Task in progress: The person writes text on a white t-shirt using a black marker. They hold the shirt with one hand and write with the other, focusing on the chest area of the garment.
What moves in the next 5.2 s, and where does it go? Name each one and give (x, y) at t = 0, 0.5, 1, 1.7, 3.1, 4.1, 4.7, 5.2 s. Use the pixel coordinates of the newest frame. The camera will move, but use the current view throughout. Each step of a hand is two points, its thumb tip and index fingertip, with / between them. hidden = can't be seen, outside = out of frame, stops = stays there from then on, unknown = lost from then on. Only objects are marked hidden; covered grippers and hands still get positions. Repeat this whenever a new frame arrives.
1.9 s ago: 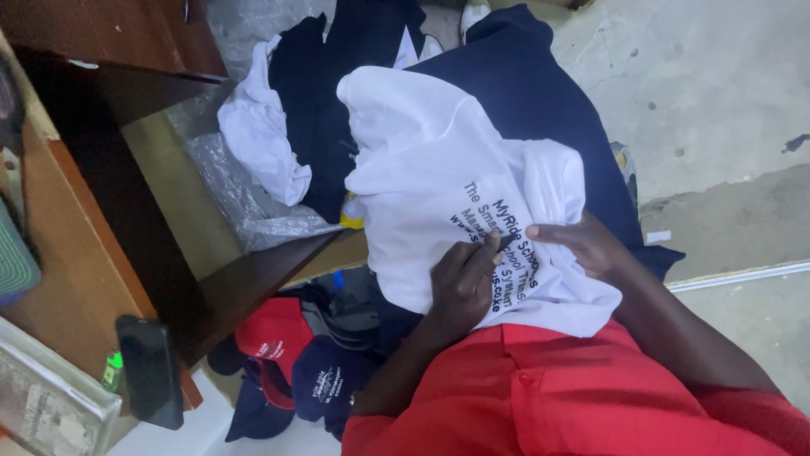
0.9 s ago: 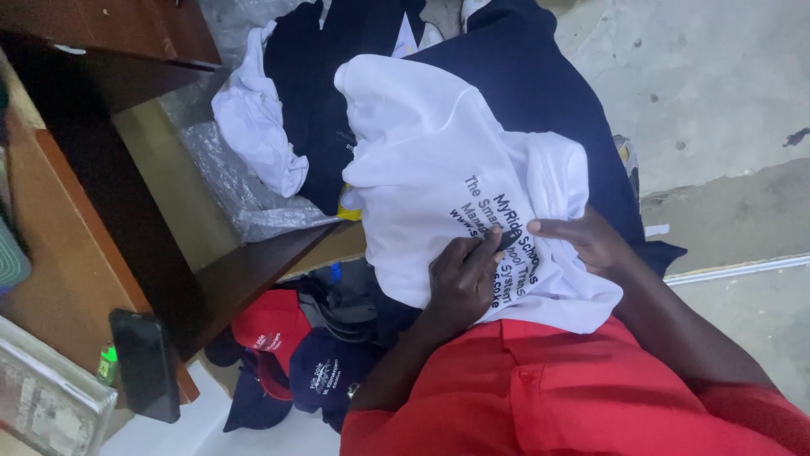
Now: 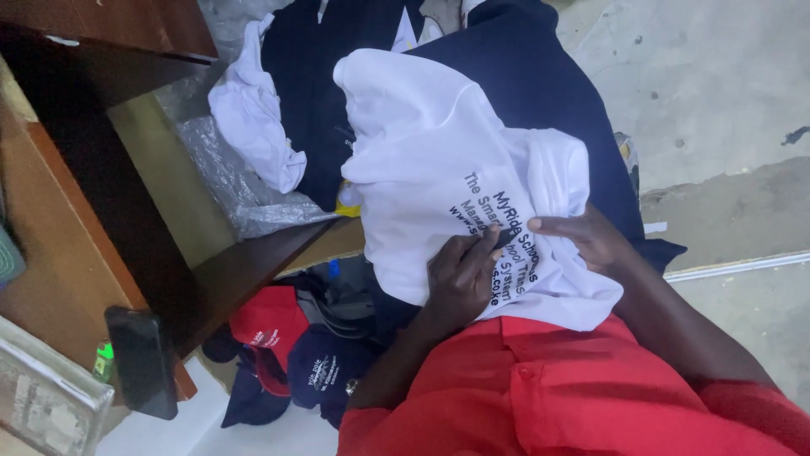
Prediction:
small black and purple thread snips: (496, 242) (495, 241) (496, 241) (495, 238) (492, 236) (493, 229) stops
left hand: (495, 252)/(498, 228) (496, 252)/(498, 228) (496, 252)/(500, 229) (493, 247)/(501, 227) (489, 249)/(493, 228) (492, 239)/(493, 215) (491, 236)/(494, 215) (487, 233)/(492, 213)
right hand: (514, 225)/(518, 195) (518, 229)/(522, 194) (514, 229)/(518, 193) (515, 239)/(516, 201) (526, 234)/(520, 199) (532, 232)/(530, 203) (523, 228)/(524, 197) (525, 224)/(520, 203)

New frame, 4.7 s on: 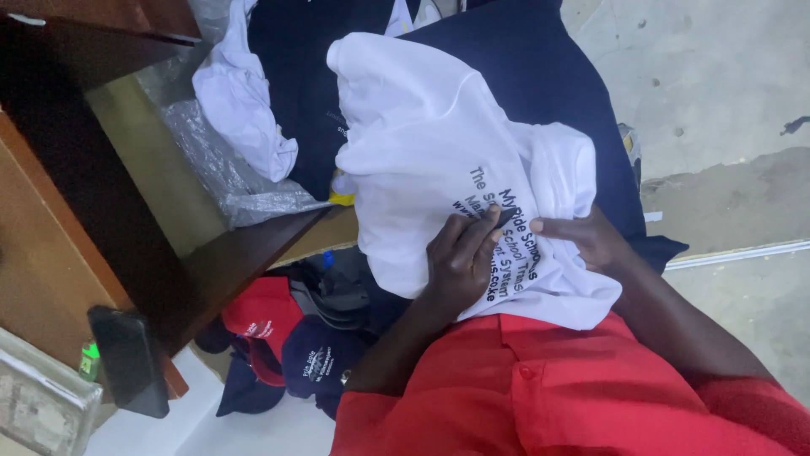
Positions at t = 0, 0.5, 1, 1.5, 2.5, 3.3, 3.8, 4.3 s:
small black and purple thread snips: (496, 222) (495, 222) (499, 222) (486, 212) (487, 210) (480, 205) (494, 246) (473, 269)
left hand: (495, 233)/(499, 211) (491, 230)/(497, 209) (496, 236)/(505, 210) (484, 224)/(502, 202) (481, 223)/(500, 202) (479, 215)/(499, 200) (498, 254)/(494, 227) (475, 277)/(469, 253)
right hand: (526, 224)/(528, 191) (529, 219)/(523, 197) (530, 228)/(527, 198) (529, 228)/(525, 196) (522, 240)/(517, 204) (518, 250)/(512, 211) (525, 249)/(518, 214) (564, 218)/(555, 220)

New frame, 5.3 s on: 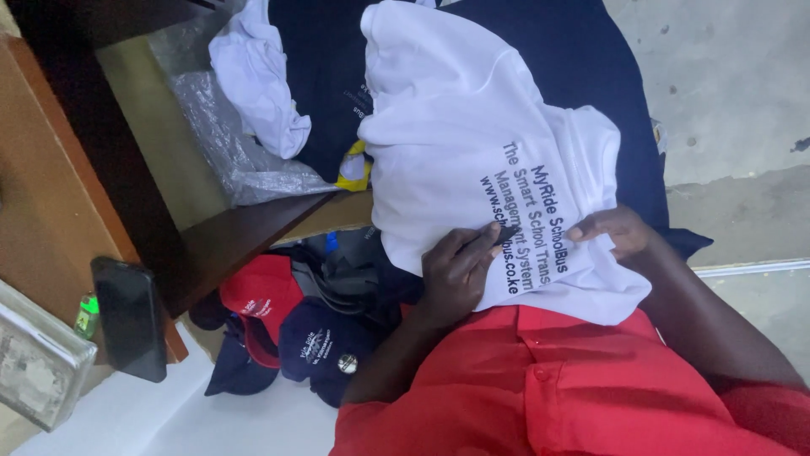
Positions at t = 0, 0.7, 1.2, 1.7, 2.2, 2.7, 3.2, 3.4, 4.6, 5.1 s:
white t-shirt with black lettering: (508, 167) (507, 165) (504, 161) (504, 161) (505, 162) (502, 165) (512, 165) (504, 155) (498, 162) (550, 172)
small black and purple thread snips: (499, 238) (506, 260) (501, 263) (504, 257) (503, 249) (504, 276) (434, 187) (521, 261) (477, 212) (504, 245)
left hand: (494, 246)/(501, 226) (504, 268)/(506, 243) (502, 272)/(501, 245) (502, 268)/(504, 246) (499, 262)/(505, 245) (523, 287)/(522, 242) (425, 164)/(405, 125) (533, 289)/(548, 259) (496, 220)/(480, 175) (511, 250)/(505, 211)
right hand: (586, 216)/(568, 220) (570, 225)/(547, 220) (579, 207)/(557, 219) (588, 200)/(572, 212) (569, 211)/(551, 215) (548, 236)/(528, 237) (563, 249)/(530, 210) (554, 221)/(537, 190) (512, 193)/(501, 193) (586, 225)/(567, 176)

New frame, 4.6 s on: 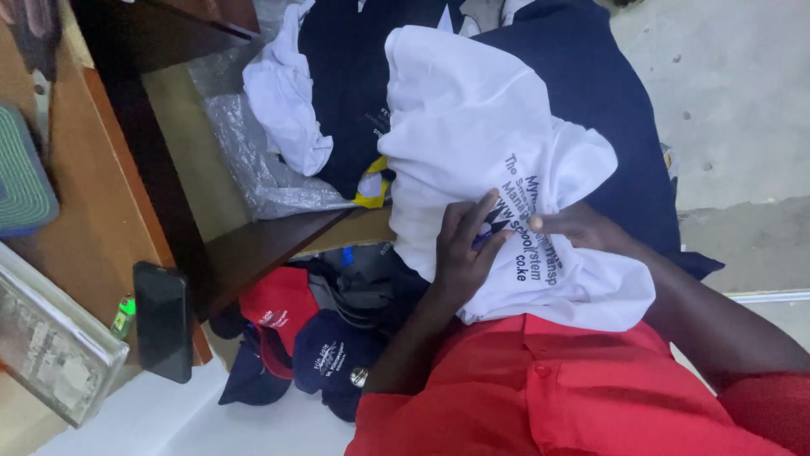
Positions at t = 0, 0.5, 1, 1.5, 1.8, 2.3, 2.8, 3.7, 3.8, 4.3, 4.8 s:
white t-shirt with black lettering: (509, 181) (557, 190) (587, 252) (596, 254) (599, 256) (597, 253) (597, 251) (595, 251) stops
small black and purple thread snips: (489, 228) (513, 258) (550, 319) (561, 326) (561, 329) (555, 327) (554, 323) (552, 320) (548, 318) (552, 325) (552, 317)
left hand: (507, 236)/(492, 192) (520, 264)/(514, 226) (558, 325)/(559, 309) (565, 338)/(571, 305) (559, 343)/(569, 308) (556, 339)/(566, 306) (553, 337)/(562, 303) (552, 328)/(563, 300) (547, 329)/(557, 299) (549, 334)/(561, 303) (547, 324)/(559, 303)
right hand: (521, 211)/(512, 211) (592, 241)/(574, 195) (618, 287)/(606, 236) (583, 310)/(606, 252) (585, 318)/(602, 264) (583, 317)/(597, 270) (588, 311)/(600, 270) (575, 309)/(598, 255) (581, 310)/(595, 259) (573, 312)/(592, 260) (569, 316)/(585, 268)

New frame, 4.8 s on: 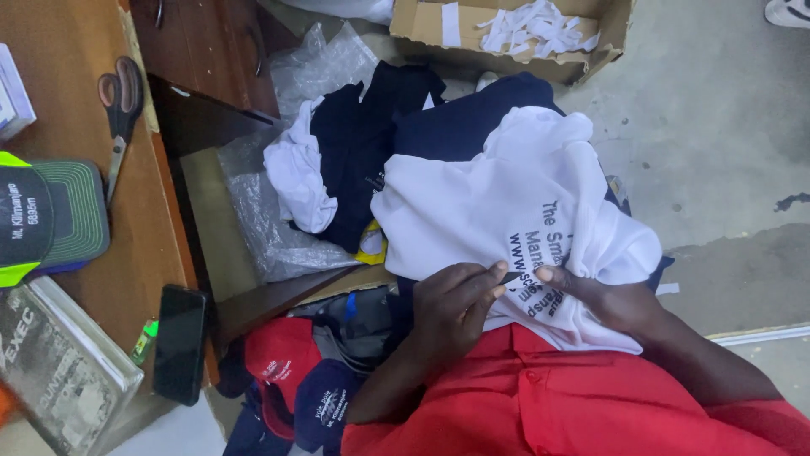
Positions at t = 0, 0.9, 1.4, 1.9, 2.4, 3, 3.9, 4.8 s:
left hand: (500, 286)/(508, 268) (502, 288)/(503, 262) (500, 287)/(502, 260) (499, 285)/(505, 261) (497, 279)/(498, 256) (502, 282)/(496, 251) (508, 293)/(503, 266) (499, 288)/(503, 267)
right hand: (514, 275)/(533, 249) (515, 259)/(534, 230) (523, 260)/(535, 232) (520, 264)/(527, 240) (520, 259)/(528, 236) (525, 261)/(516, 244) (517, 269)/(514, 246) (524, 271)/(516, 254)

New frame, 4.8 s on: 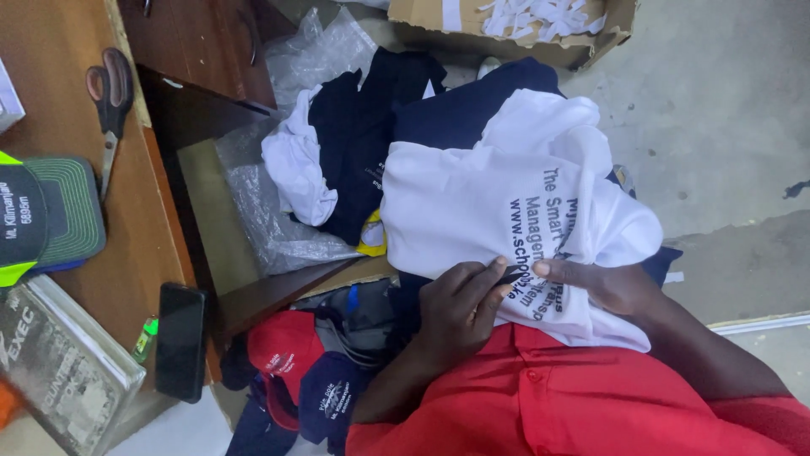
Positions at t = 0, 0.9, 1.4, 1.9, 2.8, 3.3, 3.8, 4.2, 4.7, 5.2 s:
small black and purple thread snips: (505, 276) (509, 278) (510, 275) (510, 276) (456, 261) (463, 245) (521, 286) (520, 284) (521, 284) (505, 278)
left hand: (503, 285)/(507, 263) (513, 290)/(507, 263) (509, 286)/(508, 263) (508, 284)/(511, 263) (484, 247)/(476, 258) (486, 223)/(478, 237) (527, 300)/(516, 256) (523, 292)/(513, 269) (514, 286)/(517, 278) (503, 285)/(496, 268)
right hand: (528, 267)/(520, 249) (533, 257)/(526, 241) (522, 264)/(522, 245) (521, 267)/(521, 237) (573, 261)/(529, 232) (547, 246)/(536, 248) (561, 228)/(540, 201) (558, 231)/(533, 204) (556, 238)/(532, 210) (559, 253)/(525, 215)

